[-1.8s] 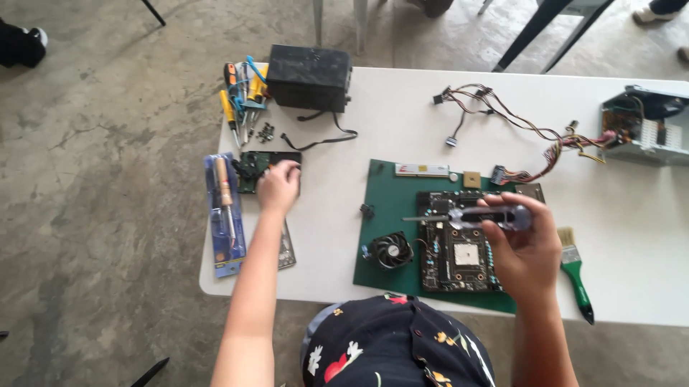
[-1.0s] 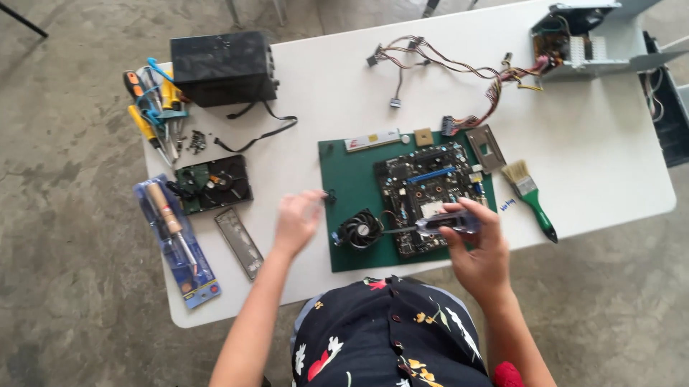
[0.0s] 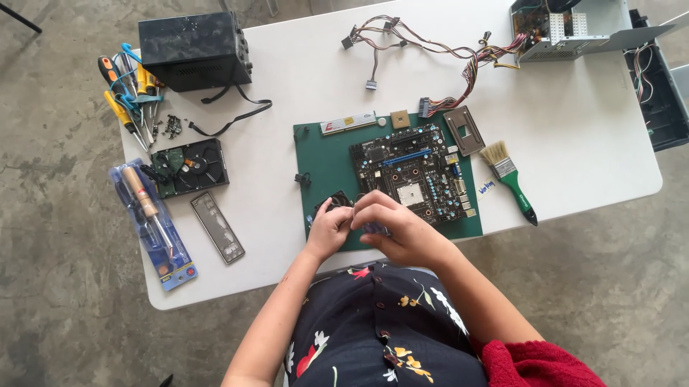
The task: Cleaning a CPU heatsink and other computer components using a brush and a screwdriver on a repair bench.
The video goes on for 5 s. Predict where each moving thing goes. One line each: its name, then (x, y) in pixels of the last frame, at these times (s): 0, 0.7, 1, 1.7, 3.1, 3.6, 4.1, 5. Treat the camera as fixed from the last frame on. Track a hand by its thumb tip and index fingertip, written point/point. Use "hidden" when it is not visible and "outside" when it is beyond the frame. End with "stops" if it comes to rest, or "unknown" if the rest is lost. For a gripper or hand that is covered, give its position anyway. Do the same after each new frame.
clear-handled screwdriver: (371, 227) (362, 216) (358, 212) hidden (353, 215) (366, 205) (358, 218) (359, 221)
CPU heatsink with black fan: (338, 204) (338, 218) (339, 219) (337, 220) hidden hidden hidden hidden
left hand: (355, 220)/(359, 220) (347, 237)/(331, 196) (347, 239)/(331, 196) (346, 238)/(330, 195) (364, 223)/(361, 190) (371, 204)/(357, 204) (374, 226)/(366, 211) (381, 217)/(383, 210)
right hand: (360, 238)/(352, 227) (360, 217)/(353, 237) (331, 219)/(349, 210) (344, 215)/(344, 227) (344, 228)/(343, 200) (354, 223)/(365, 186) (380, 224)/(351, 214) (392, 219)/(343, 207)

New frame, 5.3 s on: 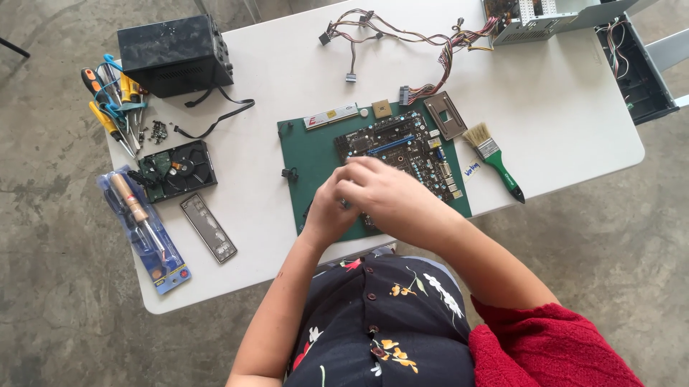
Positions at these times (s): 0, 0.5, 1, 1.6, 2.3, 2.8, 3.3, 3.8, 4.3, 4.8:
clear-handled screwdriver: (346, 202) (346, 188) (349, 187) (388, 177) (369, 194) (366, 193) (344, 214) (338, 234) (329, 258) (329, 277)
left hand: (368, 195)/(361, 176) (371, 199)/(353, 175) (362, 197)/(352, 192) (352, 209)/(351, 202) (160, 154)/(156, 153) (305, 226)/(288, 198) (340, 237)/(317, 201) stops
right hand: (360, 198)/(345, 193) (349, 205)/(319, 173) (347, 201)/(332, 156) (392, 180)/(392, 135) (382, 195)/(382, 162) (377, 196)/(376, 166) (349, 219)/(340, 194) (334, 248)/(317, 252) (323, 263)/(317, 267) (326, 298)/(329, 297)

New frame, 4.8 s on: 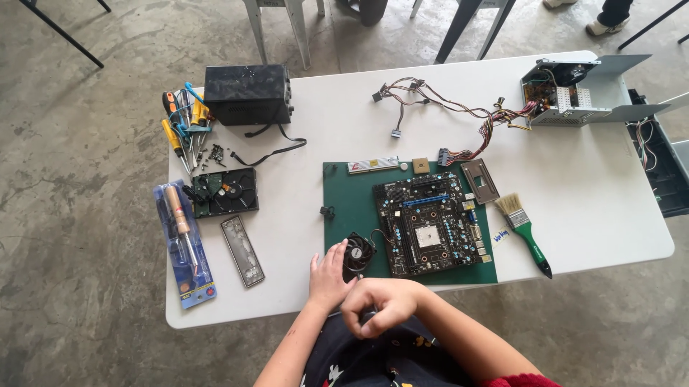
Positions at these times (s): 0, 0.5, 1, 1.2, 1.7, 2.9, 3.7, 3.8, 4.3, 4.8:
clear-handled screwdriver: (367, 315) (350, 292) (354, 314) (356, 315) (359, 285) hidden (352, 256) (346, 259) (336, 247) (356, 250)
CPU heatsink with black fan: (355, 253) (355, 254) (356, 254) (357, 254) (359, 246) hidden (368, 241) stops
left hand: (360, 276)/(345, 239) (360, 275)/(344, 241) (364, 276)/(345, 241) (343, 267)/(345, 241) (347, 273)/(352, 246) (366, 260)/(355, 221) (369, 269)/(354, 255) (371, 264)/(350, 254) (362, 253)/(344, 238) (356, 260)/(354, 247)
right hand: (363, 336)/(364, 335) (327, 346)/(317, 329) (340, 328)/(345, 313) (337, 329)/(330, 321) (359, 265)/(344, 281) (358, 234)/(357, 256) (346, 246)/(349, 241) (342, 291)/(343, 248) (355, 269)/(342, 240) (362, 257)/(350, 248)

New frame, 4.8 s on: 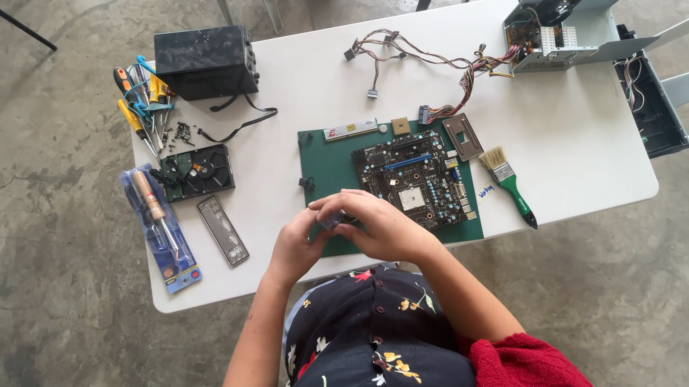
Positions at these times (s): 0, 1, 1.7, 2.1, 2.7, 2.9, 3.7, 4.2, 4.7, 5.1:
clear-handled screwdriver: (331, 219) (326, 209) (338, 209) (354, 214) (401, 209) (414, 210) (439, 212) (437, 213) (431, 219) (411, 223)
CPU heatsink with black fan: (342, 209) (342, 209) (342, 209) (340, 213) (346, 208) (347, 206) (325, 202) (333, 205) (340, 214) (336, 213)
left hand: (334, 230)/(331, 216) (349, 231)/(338, 206) (331, 223)/(328, 204) (362, 240)/(341, 195) (349, 239)/(341, 197) (349, 227)/(346, 187) (314, 201)/(323, 198) (345, 215)/(319, 205) (340, 210)/(322, 205) (214, 184)/(211, 176)
right hand: (335, 226)/(320, 218) (323, 225)/(318, 177) (347, 218)/(338, 194) (340, 231)/(343, 205) (386, 212)/(401, 197) (398, 211)/(415, 199) (433, 206)/(449, 196) (428, 210)/(442, 199) (418, 215)/(432, 204) (402, 223)/(415, 209)

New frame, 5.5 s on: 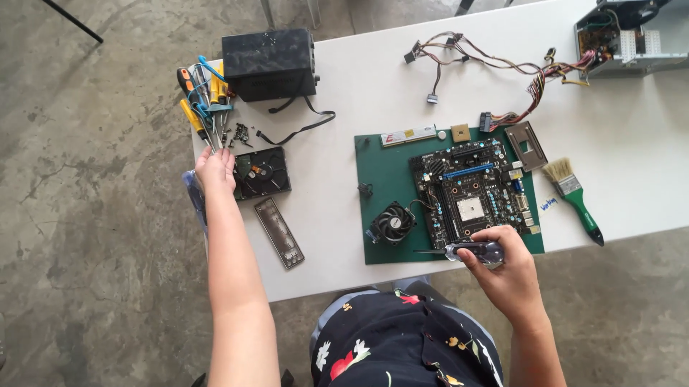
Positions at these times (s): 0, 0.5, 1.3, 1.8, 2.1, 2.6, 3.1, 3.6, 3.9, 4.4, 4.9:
clear-handled screwdriver: (465, 252) (472, 234) (407, 238) hidden hidden hidden hidden hidden (374, 226) stops
CPU heatsink with black fan: (394, 223) (394, 223) (383, 235) (380, 241) (381, 238) (382, 236) (380, 239) hidden hidden hidden hidden
left hand: (218, 152)/(209, 145) (363, 231)/(349, 207) (397, 246)/(369, 216) (395, 247)/(371, 222) (394, 243)/(368, 219) (397, 244)/(369, 220) (397, 245)/(368, 219) (368, 233)/(379, 214) (384, 219)/(362, 219) (391, 223)/(371, 211) (395, 219)/(385, 207)
right hand: (462, 253)/(475, 240) (463, 229)/(482, 216) (395, 247)/(397, 225) (377, 240)/(375, 222) (400, 230)/(384, 234) (377, 227)/(386, 218) (391, 228)/(389, 236) (366, 245)/(361, 233) (372, 241)/(383, 213) (369, 254)/(367, 216) (375, 215)/(379, 209)

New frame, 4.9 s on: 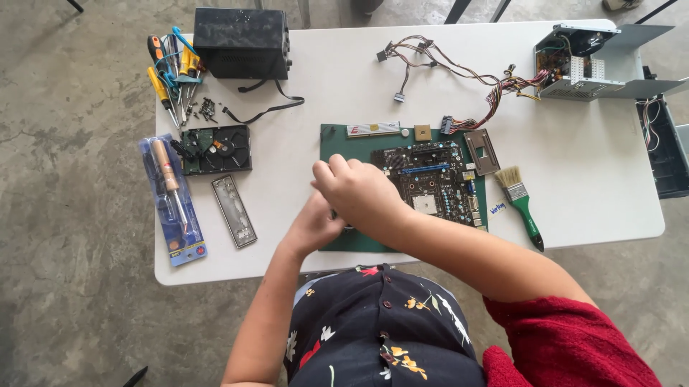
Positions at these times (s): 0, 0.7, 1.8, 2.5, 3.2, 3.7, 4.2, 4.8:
clear-handled screwdriver: (323, 196) (324, 190) (408, 160) (407, 179) (291, 210) (278, 194) stops
CPU heatsink with black fan: hidden (336, 217) (350, 208) (350, 210) (350, 210) (350, 210) (352, 206) (340, 201)
green-handled paintbrush: (519, 201) (519, 201) (519, 201) (519, 201) (519, 201) (519, 201) (517, 204) (587, 165)
left hand: (350, 198)/(342, 185) (332, 199)/(325, 192) (350, 213)/(341, 182) (199, 119)/(204, 123) (303, 214)/(293, 206) (335, 209)/(320, 186) (367, 217)/(342, 187) (312, 185)/(341, 171)
right hand: (326, 184)/(330, 178) (320, 202)/(319, 170) (419, 155)/(437, 119) (450, 175)/(455, 176) (307, 267)/(306, 254) (475, 236)/(476, 227) (523, 229)/(535, 221) (595, 195)/(592, 199)

